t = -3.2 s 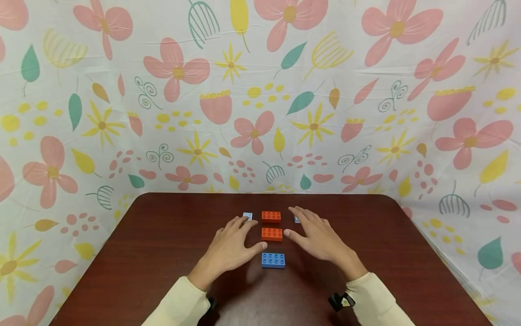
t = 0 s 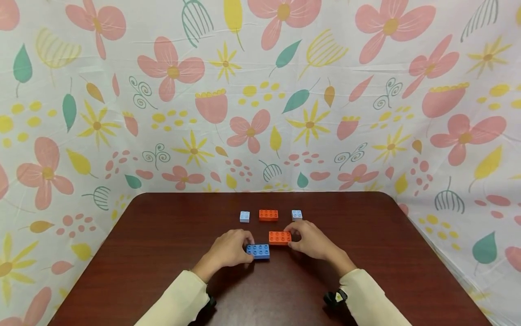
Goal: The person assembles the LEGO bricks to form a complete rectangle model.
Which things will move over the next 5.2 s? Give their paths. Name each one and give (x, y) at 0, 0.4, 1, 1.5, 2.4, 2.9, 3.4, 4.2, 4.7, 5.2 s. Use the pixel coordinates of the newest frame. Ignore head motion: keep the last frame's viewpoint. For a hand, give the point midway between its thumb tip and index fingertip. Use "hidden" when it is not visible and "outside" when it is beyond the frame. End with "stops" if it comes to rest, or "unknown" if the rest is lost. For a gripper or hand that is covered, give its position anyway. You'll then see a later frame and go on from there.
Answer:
orange-red 2x4 LEGO brick: (280, 238) (284, 247) (281, 253) (281, 257) stops
right hand: (294, 238) (299, 248) (296, 253) (295, 258) (295, 247) (293, 224) (284, 213) (282, 213) stops

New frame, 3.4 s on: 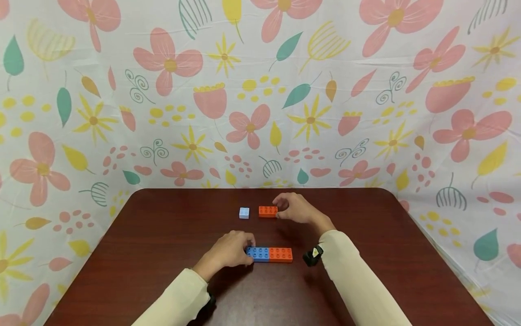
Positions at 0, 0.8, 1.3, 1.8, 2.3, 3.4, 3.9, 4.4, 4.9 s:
orange-red 2x4 LEGO brick: (268, 211) (267, 211) (268, 211) (267, 211) (269, 210) (274, 220) (272, 229) (272, 240) (271, 249)
right hand: (284, 210) (282, 210) (281, 211) (280, 212) (282, 211) (287, 222) (284, 232) (284, 243) (284, 251)

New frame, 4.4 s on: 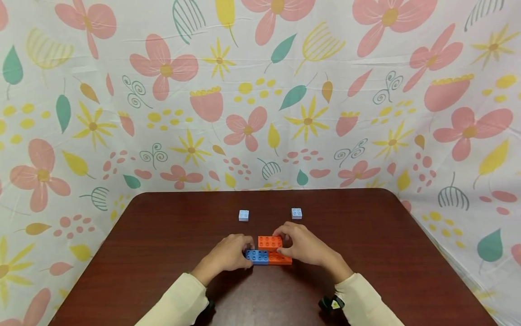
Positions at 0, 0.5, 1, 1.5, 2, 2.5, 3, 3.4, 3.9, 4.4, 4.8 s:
orange-red 2x4 LEGO brick: (270, 243) (270, 251) stops
right hand: (283, 245) (283, 254) stops

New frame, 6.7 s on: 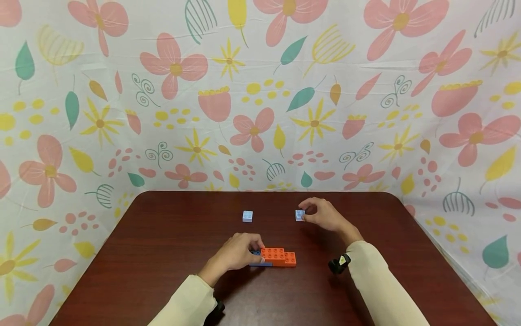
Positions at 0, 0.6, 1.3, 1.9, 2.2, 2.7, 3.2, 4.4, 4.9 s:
light blue 2x2 LEGO brick: (300, 216) (300, 215) (300, 215) (301, 217) (301, 219) (298, 227) (296, 241) (291, 254) (291, 255)
right hand: (310, 212) (312, 212) (310, 215) (311, 217) (310, 219) (308, 228) (306, 242) (300, 256) (299, 257)

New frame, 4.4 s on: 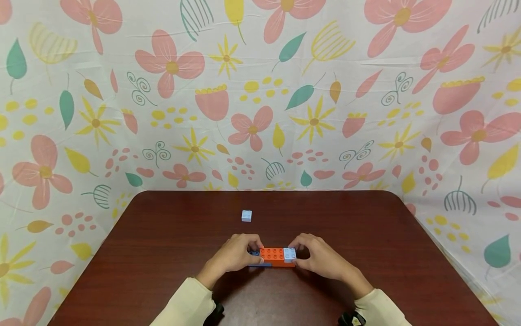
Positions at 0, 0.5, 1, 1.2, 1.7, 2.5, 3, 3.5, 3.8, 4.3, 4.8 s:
light blue 2x2 LEGO brick: (247, 216) (247, 216) (247, 216) (247, 216) (247, 216) (247, 216) (247, 215) (246, 215) (246, 215) (247, 220) (248, 231)
left hand: (272, 257) (272, 257) (272, 257) (273, 249) (258, 223) (258, 214) (257, 216) (256, 216) (256, 215) (258, 221) (258, 232)

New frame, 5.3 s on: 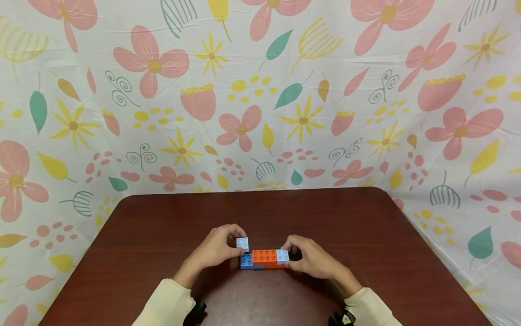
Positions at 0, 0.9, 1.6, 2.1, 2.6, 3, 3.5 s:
blue 2x4 LEGO brick: (249, 264) (249, 264) (249, 264) (249, 264) (254, 267) (254, 263) (254, 249)
orange-red 2x4 LEGO brick: (276, 266) (276, 266) (276, 266) (276, 266) (276, 266) (277, 261) (276, 249)
orange-red 2x4 LEGO brick: (265, 256) (265, 256) (265, 256) (265, 256) (265, 257) (264, 251) (265, 240)
light blue 2x2 LEGO brick: (282, 256) (283, 256) (283, 256) (282, 257) (283, 257) (281, 250) (282, 240)
light blue 2x2 LEGO brick: (243, 244) (246, 257) (246, 257) (246, 257) (246, 257) (246, 252) (247, 240)
left hand: (254, 245) (257, 258) (257, 258) (257, 259) (257, 259) (258, 252) (258, 239)
right hand: (292, 259) (292, 259) (292, 259) (292, 260) (291, 259) (290, 251) (289, 240)

